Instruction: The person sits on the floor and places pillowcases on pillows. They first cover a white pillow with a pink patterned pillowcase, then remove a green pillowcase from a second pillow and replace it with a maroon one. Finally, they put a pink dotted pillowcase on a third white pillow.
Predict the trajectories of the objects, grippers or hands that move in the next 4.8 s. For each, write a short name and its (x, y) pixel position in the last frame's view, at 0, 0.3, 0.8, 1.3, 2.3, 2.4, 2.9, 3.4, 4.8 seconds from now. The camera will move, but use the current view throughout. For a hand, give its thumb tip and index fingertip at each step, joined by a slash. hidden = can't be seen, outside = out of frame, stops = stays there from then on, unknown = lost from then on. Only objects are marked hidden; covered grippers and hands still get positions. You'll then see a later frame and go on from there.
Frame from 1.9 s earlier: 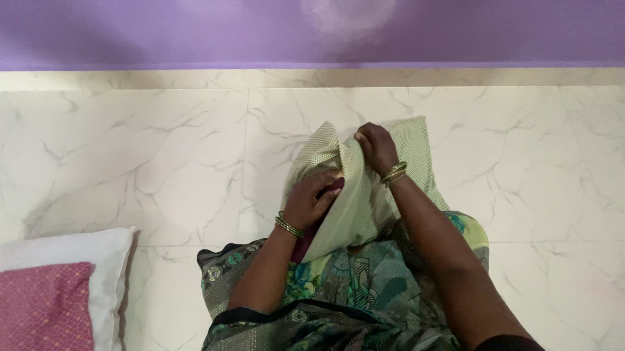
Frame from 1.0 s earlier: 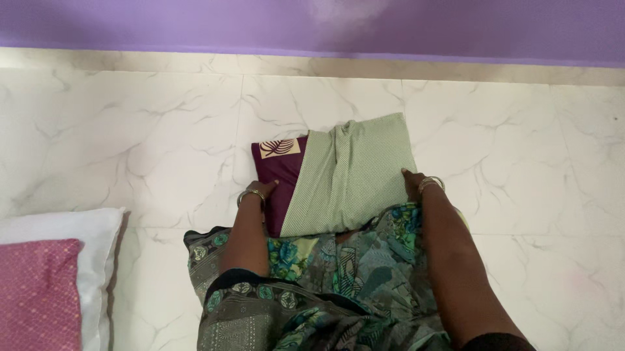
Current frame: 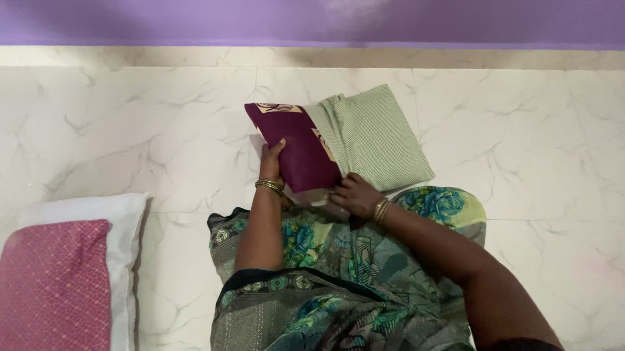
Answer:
green checked pillowcase: (373, 139) (366, 122) (358, 139) (363, 128) (507, 155) (519, 141) (390, 106) (355, 147) (355, 147)
maroon leaf-print pillow: (322, 144) (310, 140) (317, 147) (332, 139) (341, 137) (341, 137) (341, 137) (341, 137) (340, 147)
left hand: (283, 140)/(278, 139) (265, 142)/(261, 141) (322, 198)/(315, 160) (312, 173)/(303, 150) (302, 172)/(301, 151) (306, 175)/(304, 152) (319, 180)/(322, 161) (320, 179)/(312, 169) (267, 157)/(249, 154)
right hand: (344, 206)/(335, 196) (377, 185)/(376, 181) (402, 171)/(407, 168) (430, 134)/(428, 144) (619, 118)/(609, 113) (608, 97)/(599, 93) (461, 83)/(441, 85) (407, 164)/(415, 170) (409, 141)/(417, 140)

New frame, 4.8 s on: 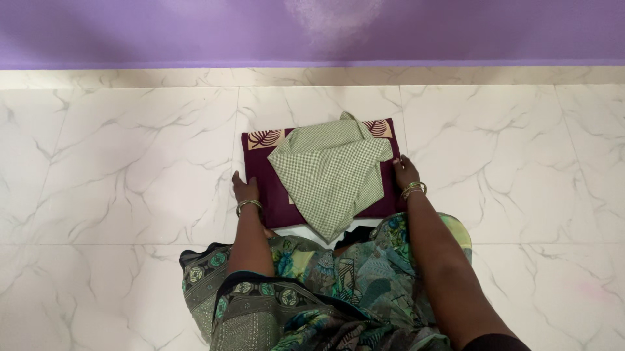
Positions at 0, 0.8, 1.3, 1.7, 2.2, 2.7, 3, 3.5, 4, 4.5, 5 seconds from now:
green checked pillowcase: (330, 174) (330, 174) (330, 174) (330, 174) (327, 176) (314, 191) (312, 193) (284, 213) (304, 216) (299, 188) (316, 174)
maroon leaf-print pillow: (321, 173) (332, 181) (332, 175) (329, 168) stops
left hand: (251, 177)/(234, 174) (257, 169)/(255, 175) (247, 160)/(259, 164) (253, 162)/(241, 157) (278, 172)/(277, 172) (324, 196)/(318, 174) (273, 173)/(260, 166) (165, 183)/(165, 184) (184, 171)/(183, 172) (197, 162)/(202, 180) (175, 176)/(188, 180)
right hand: (394, 157)/(402, 155) (405, 156)/(403, 160) (414, 147)/(402, 153) (406, 144)/(410, 144) (381, 156)/(380, 156) (347, 185)/(345, 178) (347, 184)/(348, 175) (389, 153)/(384, 148) (428, 107)/(433, 92) (381, 157)/(381, 138) (411, 117)/(412, 111)

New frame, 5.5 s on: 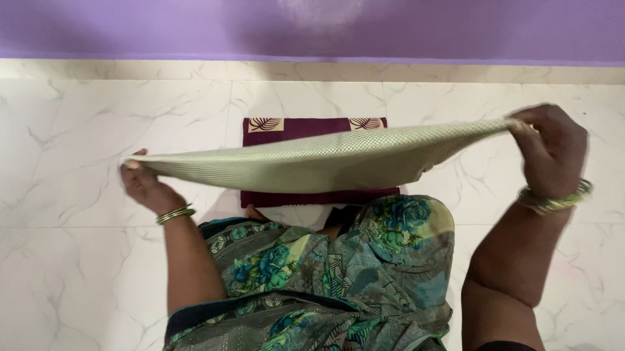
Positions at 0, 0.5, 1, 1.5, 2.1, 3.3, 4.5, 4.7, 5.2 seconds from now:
green checked pillowcase: (322, 161) (286, 216) (273, 213) (289, 189) (322, 153) (304, 164) (316, 161) (320, 166) (315, 158)
left hand: (128, 162)/(144, 159) (122, 156)/(138, 156) (86, 181)/(105, 177) (78, 149)/(91, 164) (272, 138)/(270, 132) (219, 138)/(217, 137) (237, 155)/(239, 157) (265, 181)/(255, 188) (268, 166)/(264, 163)
right hand: (514, 124)/(511, 127) (436, 139)/(425, 148) (367, 262)/(362, 255) (489, 148)/(488, 150) (370, 129)/(371, 123) (388, 143)/(381, 143) (301, 224)/(293, 206) (345, 184)/(344, 169) (370, 157)/(373, 157)

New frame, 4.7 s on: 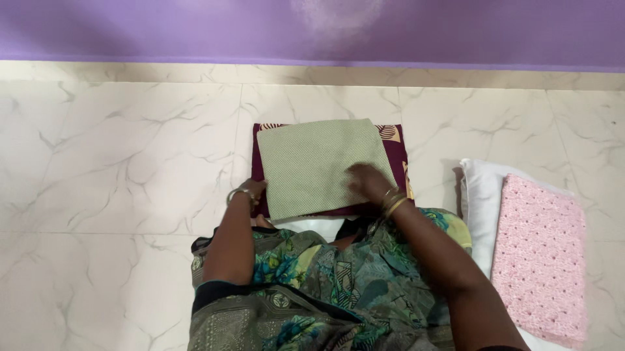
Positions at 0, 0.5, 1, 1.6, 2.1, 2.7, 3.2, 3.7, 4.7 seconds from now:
green checked pillowcase: (324, 167) (320, 159) (329, 78) (326, 169) (325, 173) (325, 169) (326, 173) (325, 175) (325, 169)
left hand: (268, 182)/(259, 188) (272, 167)/(267, 163) (241, 59)/(240, 52) (270, 202)/(265, 196) (276, 185)/(264, 174) (298, 169)/(286, 150) (296, 152)/(286, 131) (297, 155)/(291, 137) (303, 195)/(303, 201)
right hand: (349, 186)/(349, 171) (376, 159)/(379, 158) (432, 56)/(429, 48) (389, 203)/(384, 205) (376, 183)/(383, 176) (345, 163)/(364, 149) (312, 155)/(319, 137) (356, 145)/(371, 133) (346, 196)/(348, 207)

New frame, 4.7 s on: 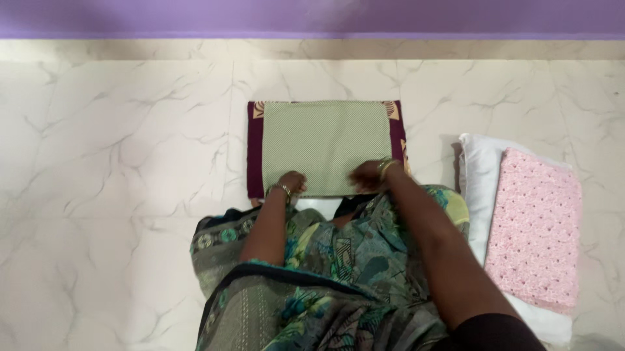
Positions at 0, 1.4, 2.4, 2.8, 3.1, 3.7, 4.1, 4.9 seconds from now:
green checked pillowcase: (327, 148) (292, 153) (38, 307) (43, 292) stops
maroon leaf-print pillow: (326, 149) (291, 154) (41, 310) (48, 294) stops
plain white pillow: (516, 229) (526, 241) (530, 217) (454, 145) (376, 134) (362, 132) (349, 132) (349, 131)
pink dotted pillowcase: (534, 229) (549, 249) (552, 225) (466, 135) (383, 122) (363, 119) (339, 119) (211, 160)
left hand: (306, 176)/(307, 182) (225, 159)/(218, 167) (131, 316)/(127, 334) (180, 223)/(187, 211) (270, 160)/(266, 151) (302, 173)/(283, 156) (304, 166)/(273, 142) (264, 155)/(258, 160)
right hand: (350, 174)/(353, 185) (468, 197)/(504, 177) (484, 183)/(487, 165) (407, 147)/(399, 134) (343, 173)/(329, 161) (406, 136)/(423, 124) (388, 137)/(386, 127) (434, 140)/(438, 151)

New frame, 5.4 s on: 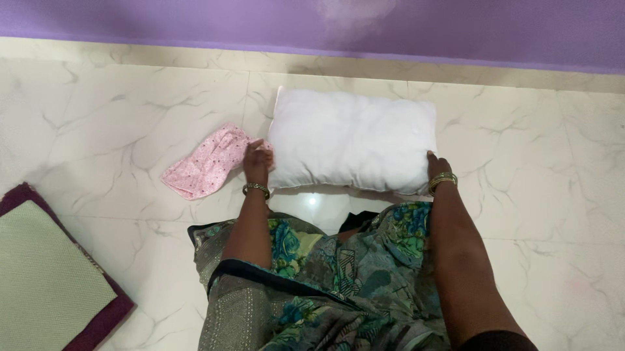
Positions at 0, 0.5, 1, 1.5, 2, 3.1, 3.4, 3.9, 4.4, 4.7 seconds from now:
plain white pillow: (352, 141) (348, 144) (348, 154) (353, 167) (369, 121) (340, 145) (347, 145) (342, 145) (344, 151) (344, 152)
left hand: (262, 149)/(262, 142) (268, 153)/(265, 171) (270, 175)/(253, 170) (278, 162)/(265, 158) (260, 138)/(259, 131) (274, 148)/(261, 133) (336, 173)/(334, 146) (332, 173)/(332, 148) (330, 184)/(329, 159) (303, 139)/(298, 118)
right hand: (430, 150)/(433, 165) (430, 149)/(432, 167) (426, 162)/(435, 169) (432, 148)/(438, 158) (466, 137)/(463, 131) (420, 140)/(431, 135) (363, 170)/(372, 139) (362, 174)/(363, 143) (349, 197)/(338, 168) (345, 202)/(331, 179)

